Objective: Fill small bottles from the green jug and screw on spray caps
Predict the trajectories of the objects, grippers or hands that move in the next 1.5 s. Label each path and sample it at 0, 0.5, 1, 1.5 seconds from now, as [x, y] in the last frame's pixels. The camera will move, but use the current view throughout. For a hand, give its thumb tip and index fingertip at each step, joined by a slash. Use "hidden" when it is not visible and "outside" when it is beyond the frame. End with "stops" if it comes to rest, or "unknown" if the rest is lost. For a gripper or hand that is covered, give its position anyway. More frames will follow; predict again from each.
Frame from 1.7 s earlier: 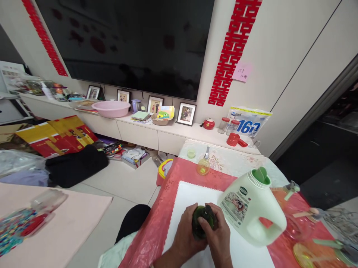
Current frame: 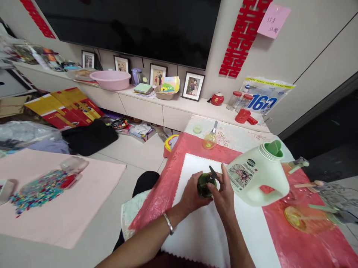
black spray cap: [212, 176] [212, 178] [213, 177] [220, 173]
right hand: [210, 183]/[221, 166] [208, 182]/[219, 165] [208, 184]/[209, 171] [217, 178]/[219, 165]

